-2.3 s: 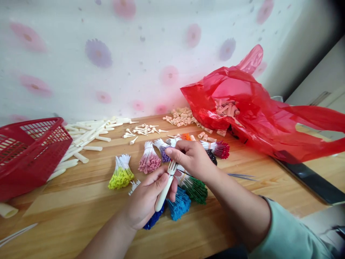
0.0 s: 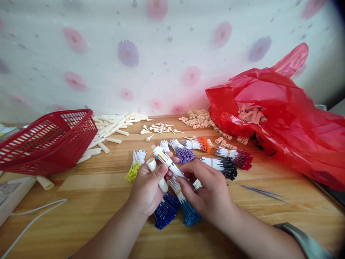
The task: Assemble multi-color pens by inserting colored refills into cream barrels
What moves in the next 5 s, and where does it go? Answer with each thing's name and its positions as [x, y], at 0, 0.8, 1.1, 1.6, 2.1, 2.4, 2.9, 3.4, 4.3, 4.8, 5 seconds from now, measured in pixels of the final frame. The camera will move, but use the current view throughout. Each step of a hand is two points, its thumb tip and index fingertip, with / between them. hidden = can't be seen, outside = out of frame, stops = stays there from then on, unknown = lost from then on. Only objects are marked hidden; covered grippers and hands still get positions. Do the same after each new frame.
left hand: [169, 165]/[169, 157] [172, 165]/[168, 159] [172, 164]/[168, 158] [169, 165]/[169, 158] [166, 161]/[165, 156] [165, 161]/[165, 156] [174, 166]/[172, 161] [176, 166]/[173, 166] unknown
right hand: [180, 179]/[178, 177] [184, 171]/[183, 175] [185, 171]/[186, 177] [187, 176]/[182, 181] [193, 181]/[187, 188] [191, 181]/[181, 179] [191, 188]/[173, 162] [195, 190]/[173, 161] unknown

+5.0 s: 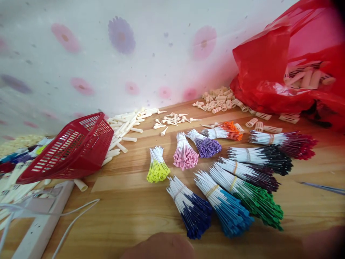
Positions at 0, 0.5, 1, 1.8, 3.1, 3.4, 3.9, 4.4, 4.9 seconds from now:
cream pen barrel: hidden [179, 195] [178, 187] [189, 189] [193, 197] [197, 200] [201, 203] [200, 199] [197, 199]
multi-color pen refill assembly: hidden [190, 174] [189, 165] [212, 187] [213, 201] [216, 204] [221, 209] [216, 204] [213, 205]

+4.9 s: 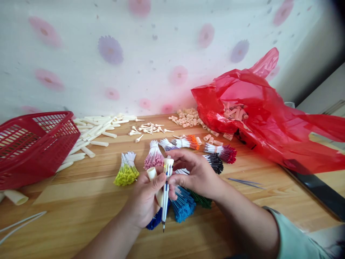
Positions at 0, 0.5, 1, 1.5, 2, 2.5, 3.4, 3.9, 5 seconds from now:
cream pen barrel: [156, 187] [157, 183] [157, 181] [156, 182] [156, 179] [150, 179] [148, 177] [146, 175] [155, 183]
multi-color pen refill assembly: [166, 189] [166, 186] [167, 192] [169, 179] [165, 188] [176, 170] [180, 162] stops
left hand: [168, 175]/[167, 175] [170, 171]/[175, 178] [174, 174]/[176, 181] [175, 176]/[171, 183] [174, 175]/[173, 178] [170, 180]/[164, 183] [166, 180]/[160, 187] [165, 177]/[159, 179] [159, 179]/[161, 187]
right hand: [167, 184]/[166, 157] [173, 169]/[176, 157] [179, 158]/[181, 162] [185, 151]/[186, 157] [179, 156]/[181, 162] [192, 144]/[191, 148] [197, 140]/[196, 143] [201, 137]/[201, 141] [197, 138]/[198, 142]

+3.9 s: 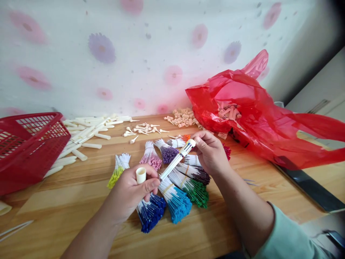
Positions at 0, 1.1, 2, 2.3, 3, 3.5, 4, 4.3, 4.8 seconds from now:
cream pen barrel: [141, 178] [149, 185] [153, 190] [136, 179] [156, 176] [156, 177] [157, 176] stops
multi-color pen refill assembly: [177, 160] [175, 161] [176, 157] [176, 157] [181, 162] [165, 169] [165, 170] [167, 169] [170, 167]
left hand: [160, 178]/[154, 181] [153, 181]/[155, 189] [150, 180]/[152, 189] [150, 174]/[151, 178] [164, 178]/[162, 176] [167, 178]/[165, 175] [164, 176]/[161, 180] [163, 176]/[161, 180] [161, 175]/[159, 181]
right hand: [195, 138]/[195, 141] [192, 138]/[192, 143] [192, 138]/[193, 142] [193, 137]/[194, 142] [209, 148]/[208, 145] [175, 167]/[174, 164] [170, 168]/[166, 165] [169, 177]/[164, 168] [174, 172]/[169, 165]

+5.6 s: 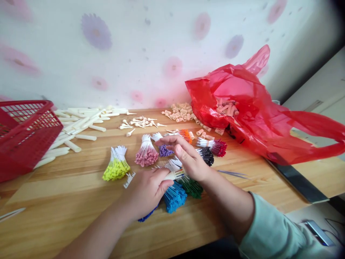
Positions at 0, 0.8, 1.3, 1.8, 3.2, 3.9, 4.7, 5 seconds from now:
cream pen barrel: [169, 177] [159, 169] [160, 169] [162, 171] [162, 172] [164, 176] [168, 174] [167, 177]
multi-color pen refill assembly: [180, 173] [170, 163] [170, 164] [171, 165] [173, 167] [176, 172] stops
left hand: [171, 179]/[166, 185] [160, 172]/[156, 178] [162, 171]/[159, 174] [164, 173]/[160, 173] [165, 173]/[160, 177] [168, 178]/[161, 190] [167, 176]/[164, 178] [170, 178]/[170, 187]
right hand: [175, 147]/[161, 142] [173, 167]/[171, 161] [171, 161]/[177, 167] [174, 160]/[182, 172] [176, 161]/[181, 170] [180, 177]/[183, 173] [177, 153]/[186, 169] [175, 155]/[187, 169]

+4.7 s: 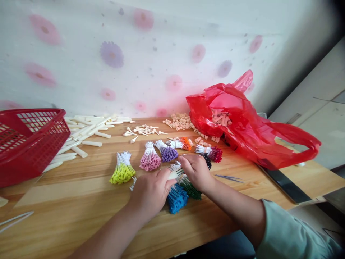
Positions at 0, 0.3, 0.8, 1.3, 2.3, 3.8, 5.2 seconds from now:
cream pen barrel: [171, 176] [171, 178] [172, 180] [166, 172] [181, 190] [186, 194] [186, 216]
multi-color pen refill assembly: [180, 172] [180, 173] [180, 175] [173, 168] [190, 170] [191, 174] [189, 177]
left hand: [172, 177]/[168, 181] [175, 179]/[174, 188] [176, 179]/[176, 191] [170, 173]/[164, 175] [190, 192]/[187, 185] [195, 194]/[191, 195] [190, 196]/[196, 202]
right hand: [181, 157]/[188, 171] [180, 158]/[190, 171] [178, 160]/[190, 172] [175, 153]/[182, 166] [192, 181]/[193, 181] [194, 184]/[190, 164] [197, 169]/[194, 167]

